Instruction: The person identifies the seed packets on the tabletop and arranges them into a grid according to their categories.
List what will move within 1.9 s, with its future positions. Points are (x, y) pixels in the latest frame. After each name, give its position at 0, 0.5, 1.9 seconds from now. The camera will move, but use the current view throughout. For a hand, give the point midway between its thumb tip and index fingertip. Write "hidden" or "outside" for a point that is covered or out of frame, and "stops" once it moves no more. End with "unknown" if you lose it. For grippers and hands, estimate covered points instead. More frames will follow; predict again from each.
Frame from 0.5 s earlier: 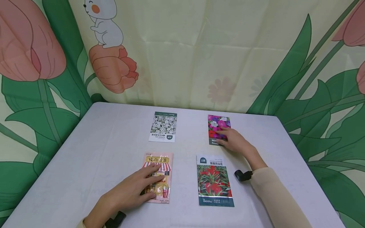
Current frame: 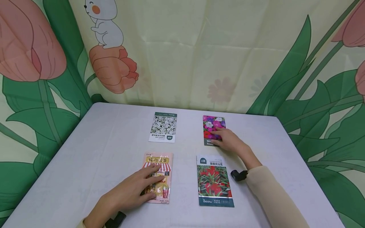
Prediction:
seed packet with pink and purple flowers: (214, 130) (210, 131) (207, 131)
right hand: (213, 137) (208, 137) (205, 137)

